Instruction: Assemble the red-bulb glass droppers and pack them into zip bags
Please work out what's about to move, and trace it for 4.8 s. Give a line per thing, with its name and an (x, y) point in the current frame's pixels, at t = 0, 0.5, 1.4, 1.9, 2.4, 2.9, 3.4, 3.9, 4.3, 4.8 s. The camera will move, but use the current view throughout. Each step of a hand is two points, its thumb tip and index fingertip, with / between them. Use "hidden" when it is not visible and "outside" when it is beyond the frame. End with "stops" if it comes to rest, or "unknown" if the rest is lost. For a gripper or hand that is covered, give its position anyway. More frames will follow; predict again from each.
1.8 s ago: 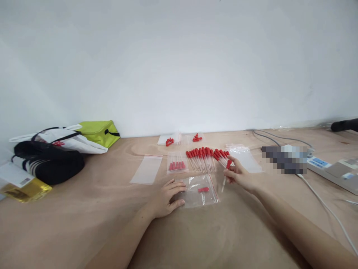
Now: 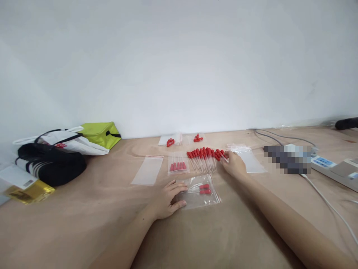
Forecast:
red-bulb glass dropper: (226, 159) (226, 168) (206, 183) (202, 185) (202, 185) (202, 185) hidden hidden hidden hidden
red-bulb glass dropper: hidden hidden hidden (217, 160) (216, 156) (226, 173) (223, 174) (223, 177) (225, 176) (204, 188)
right hand: (223, 160)/(223, 156) (223, 162)/(230, 151) (207, 182)/(209, 182) (216, 162)/(216, 160) (212, 157)/(214, 149) (223, 173)/(231, 162) (224, 170)/(228, 170) (225, 171)/(228, 172) (227, 170)/(231, 171) (210, 188)/(206, 188)

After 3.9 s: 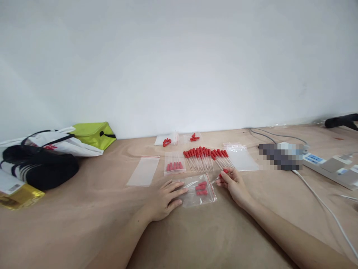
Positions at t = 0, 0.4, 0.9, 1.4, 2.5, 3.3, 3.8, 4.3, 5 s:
red-bulb glass dropper: (219, 176) (221, 175) (201, 187) (196, 190) hidden hidden hidden hidden hidden
red-bulb glass dropper: hidden hidden hidden hidden (221, 174) (223, 172) (220, 177) (208, 184) (197, 191)
right hand: (221, 170)/(225, 171) (223, 169)/(227, 170) (207, 187)/(202, 188) (206, 184)/(199, 186) (220, 172)/(220, 170) (222, 170)/(228, 163) (219, 173)/(225, 169) (213, 179)/(213, 177) (206, 183)/(209, 172)

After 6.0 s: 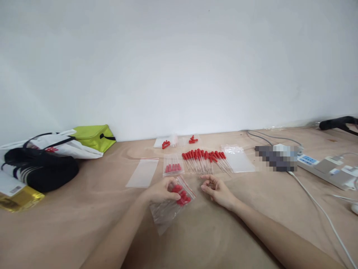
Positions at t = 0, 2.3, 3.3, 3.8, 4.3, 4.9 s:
clear zip bag: (172, 205) (158, 171) stops
clear zip bag: (142, 173) (193, 203) (195, 197) stops
red-bulb glass dropper: hidden (203, 155) (214, 183) (203, 190) (206, 193) (197, 193)
left hand: (184, 198)/(183, 191) (190, 221)/(196, 208) (191, 214)/(194, 195) (190, 212)/(193, 193) (191, 212)/(194, 195) (184, 207)/(186, 194)
right hand: (200, 187)/(201, 180) (204, 161)/(204, 152) (215, 179)/(218, 179) (212, 191)/(210, 181) (213, 193)/(212, 187) (209, 189)/(208, 187)

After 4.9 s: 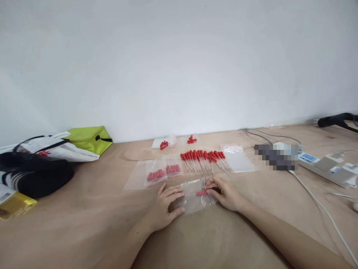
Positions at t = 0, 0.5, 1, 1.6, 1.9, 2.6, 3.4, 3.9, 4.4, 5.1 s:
red-bulb glass dropper: hidden (211, 158) (210, 155) (218, 176) (209, 185) (201, 191) (198, 192) stops
red-bulb glass dropper: hidden hidden hidden hidden hidden hidden (217, 165) (222, 165) (222, 174) (204, 185)
left hand: (183, 210)/(186, 196) (183, 207)/(181, 203) (183, 208)/(184, 198) (183, 205)/(188, 195) (185, 209)/(188, 195) (185, 208)/(190, 193) (184, 207)/(191, 194) stops
right hand: (209, 190)/(208, 188) (210, 162)/(209, 159) (210, 160)/(211, 150) (218, 174)/(222, 167) (212, 186)/(212, 184) (211, 189)/(208, 180) (218, 171)/(216, 169) (218, 162)/(221, 152) (224, 170)/(225, 166) (207, 186)/(208, 185)

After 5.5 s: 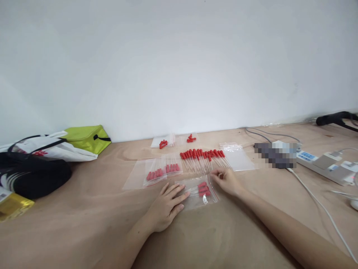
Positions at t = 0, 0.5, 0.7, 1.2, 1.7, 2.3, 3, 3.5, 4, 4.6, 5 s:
red-bulb glass dropper: hidden (214, 158) (219, 163) (221, 172) (209, 180) (199, 185) (196, 186) hidden hidden hidden hidden
red-bulb glass dropper: hidden hidden hidden hidden hidden hidden (211, 158) (220, 168) (221, 175) (219, 178) (206, 189)
right hand: (212, 174)/(210, 179) (212, 162)/(211, 157) (216, 163)/(216, 153) (223, 168)/(226, 163) (214, 177)/(215, 173) (208, 180)/(207, 182) (211, 160)/(210, 156) (217, 163)/(221, 149) (220, 173)/(225, 164) (221, 175)/(223, 174) (210, 187)/(213, 187)

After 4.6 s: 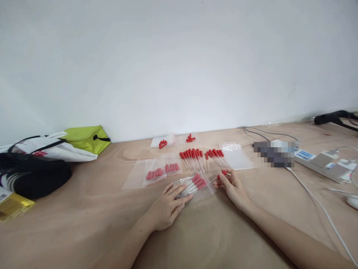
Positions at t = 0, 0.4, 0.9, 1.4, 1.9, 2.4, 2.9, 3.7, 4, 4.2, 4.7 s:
clear zip bag: (192, 188) (192, 189) (192, 190) (193, 190) (193, 191) (195, 192) (197, 189) (177, 166) (174, 164) stops
clear zip bag: (135, 174) (135, 174) (135, 174) (135, 174) (135, 174) (135, 174) (135, 174) (135, 174) (135, 174) (134, 174) (134, 166)
red-bulb glass dropper: (218, 177) (206, 188) (202, 193) (200, 196) hidden hidden hidden hidden hidden hidden hidden
left hand: (182, 204)/(193, 196) (185, 207)/(192, 192) (186, 209)/(193, 194) (184, 208)/(192, 194) (185, 208)/(193, 195) (185, 210)/(194, 197) (194, 207)/(188, 216) (179, 162)/(179, 162) unknown
right hand: (220, 174)/(222, 173) (209, 186)/(212, 186) (208, 193)/(211, 194) (208, 188)/(211, 190) (207, 191)/(205, 187) (205, 189)/(208, 184) (208, 182)/(210, 186) (209, 196)/(210, 195) stops

